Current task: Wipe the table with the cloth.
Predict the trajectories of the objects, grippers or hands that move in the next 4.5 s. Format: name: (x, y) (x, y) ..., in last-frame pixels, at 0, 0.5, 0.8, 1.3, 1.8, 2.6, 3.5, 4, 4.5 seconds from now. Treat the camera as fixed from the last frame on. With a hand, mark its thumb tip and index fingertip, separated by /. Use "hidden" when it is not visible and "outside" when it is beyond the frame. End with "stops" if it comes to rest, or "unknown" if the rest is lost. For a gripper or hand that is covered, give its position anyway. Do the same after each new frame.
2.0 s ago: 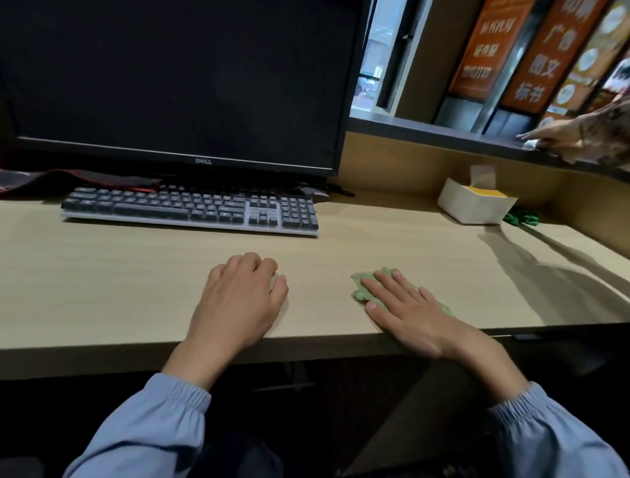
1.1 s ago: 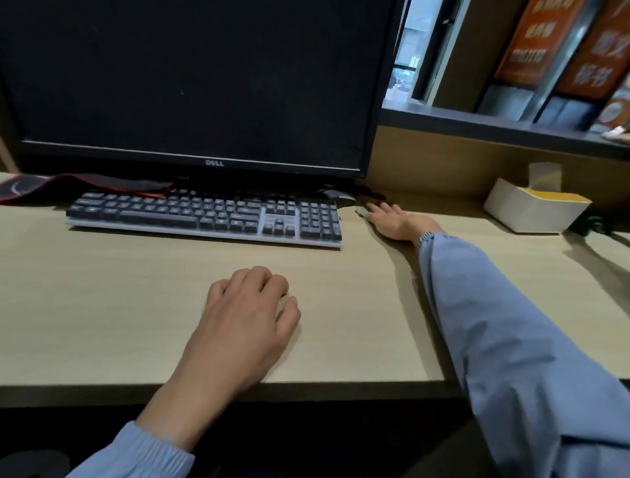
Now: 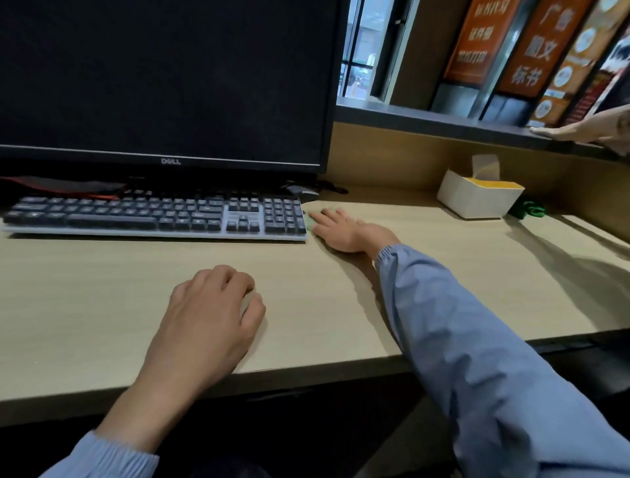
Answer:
green cloth: (319, 221) (320, 247) (375, 307) (387, 319) (319, 321) (237, 328) (186, 284) (264, 265) (109, 279)
left hand: (253, 292)/(251, 291) (251, 291)/(248, 286) (253, 293)/(249, 287) (250, 291)/(249, 287) (218, 282)/(232, 271) (124, 328)/(143, 325) (105, 335)/(109, 333) (26, 351)/(40, 339) outside
right hand: (314, 226)/(312, 215) (321, 255)/(312, 235) (377, 323)/(354, 292) (370, 322)/(360, 302) (311, 340)/(303, 309) (211, 366)/(192, 325) (157, 308)/(145, 278) (257, 285)/(244, 259) (76, 306)/(64, 275)

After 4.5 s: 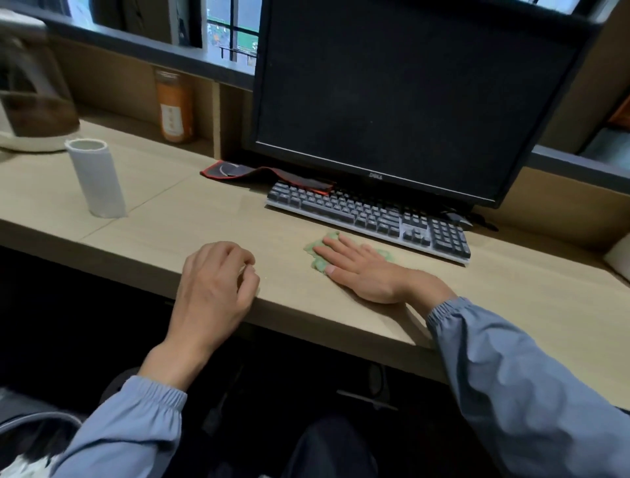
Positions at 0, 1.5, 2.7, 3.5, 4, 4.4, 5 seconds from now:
green cloth: (339, 252) (208, 205) (201, 211) (180, 210) (224, 243) (379, 282) (515, 300)
left hand: (243, 270)/(243, 267) (166, 227)/(170, 228) (151, 236)/(154, 248) (136, 231)/(147, 243) (164, 265)/(173, 264) (317, 273)/(318, 272) (456, 303)/(443, 301)
right hand: (321, 264)/(309, 241) (195, 219)/(187, 203) (189, 222)/(182, 206) (161, 220)/(156, 203) (186, 272)/(174, 248) (375, 298)/(363, 271) (499, 301)/(489, 281)

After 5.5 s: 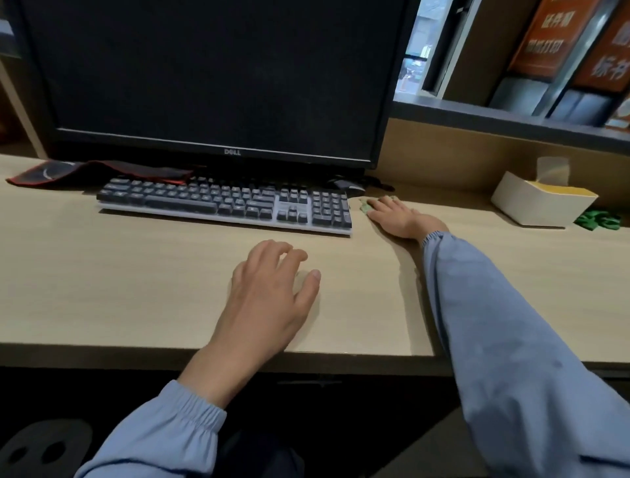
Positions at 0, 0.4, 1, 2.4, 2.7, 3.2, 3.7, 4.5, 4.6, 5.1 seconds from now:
green cloth: (374, 207) (374, 209) (371, 303) outside outside (145, 333) (379, 330) (439, 263) (412, 294) (418, 268)
left hand: (312, 271)/(305, 256) (312, 271)/(303, 255) (237, 297)/(244, 287) outside outside (16, 373)/(38, 355) (276, 348)/(278, 333) (349, 294)/(346, 278) (345, 294)/(342, 279) (361, 275)/(351, 270)
right hand: (368, 211)/(370, 201) (370, 211)/(370, 201) (363, 324)/(345, 289) outside outside (171, 338)/(139, 306) (407, 351)/(386, 314) (427, 288)/(432, 280) (409, 303)/(412, 287) (400, 271)/(395, 259)

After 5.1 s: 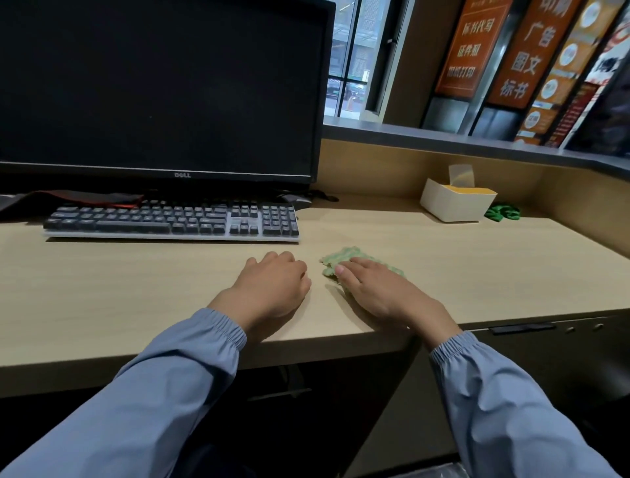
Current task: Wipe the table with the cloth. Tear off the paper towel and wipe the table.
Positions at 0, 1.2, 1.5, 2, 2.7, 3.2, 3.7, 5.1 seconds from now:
green cloth: (354, 263) (353, 218) (338, 219) stops
white paper towel sheet: hidden hidden hidden hidden hidden hidden outside (22, 242)
left hand: (307, 274)/(300, 271) (277, 230)/(280, 231) (224, 236)/(228, 226) (2, 272)/(14, 262) outside outside outside outside
right hand: (339, 266)/(337, 258) (315, 209)/(320, 207) (266, 210)/(265, 207) (55, 241)/(58, 240) outside outside outside (18, 175)/(44, 198)

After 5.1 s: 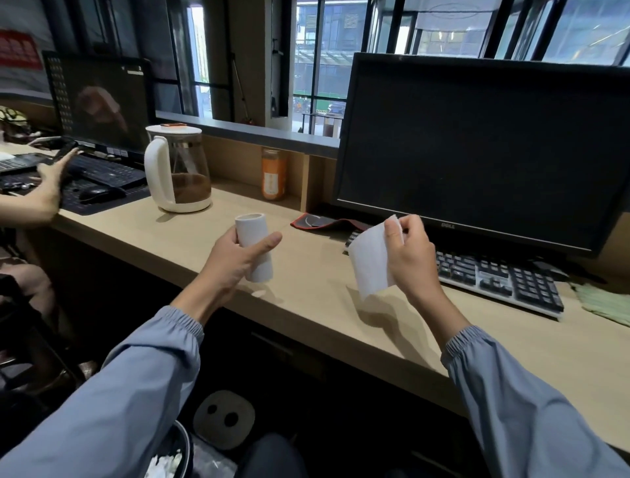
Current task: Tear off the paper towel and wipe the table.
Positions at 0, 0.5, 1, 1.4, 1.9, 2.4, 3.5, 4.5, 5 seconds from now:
white paper towel roll: (254, 247) (224, 233) (216, 233) stops
white paper towel sheet: (374, 258) (309, 226) (250, 273) (240, 268) (236, 275) (260, 258) (277, 239) (292, 238) (299, 245)
left hand: (278, 231)/(264, 229) (241, 228)/(218, 215) (228, 241)/(201, 224) (193, 287)/(205, 270) (196, 299)/(207, 279) (210, 306)/(221, 274) (231, 267)/(245, 259) stops
right hand: (391, 218)/(391, 233) (308, 207)/(310, 217) (233, 297)/(230, 278) (219, 287)/(224, 263) (215, 290)/(222, 272) (244, 268)/(248, 255) (262, 250)/(270, 241) (272, 242)/(285, 236) (276, 253)/(290, 242)

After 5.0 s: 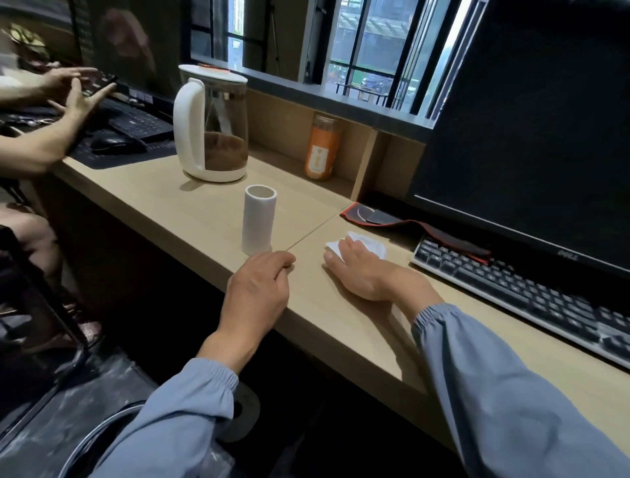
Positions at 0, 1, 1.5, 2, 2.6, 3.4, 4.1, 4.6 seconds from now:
white paper towel sheet: (356, 247) (349, 237) (346, 247) (343, 245) (337, 249) (295, 294) (307, 303) (337, 310)
left hand: (275, 271)/(290, 261) (278, 269)/(291, 261) (277, 268)/(291, 262) (276, 269)/(290, 262) (276, 269)/(290, 263) (263, 265)/(288, 256) (265, 263)/(288, 257) (282, 263)/(291, 255)
right hand: (329, 255)/(342, 240) (322, 239)/(337, 234) (323, 254)/(326, 252) (335, 254)/(325, 244) (335, 260)/(321, 253) (293, 313)/(284, 322) (317, 329)/(284, 305) (341, 334)/(310, 313)

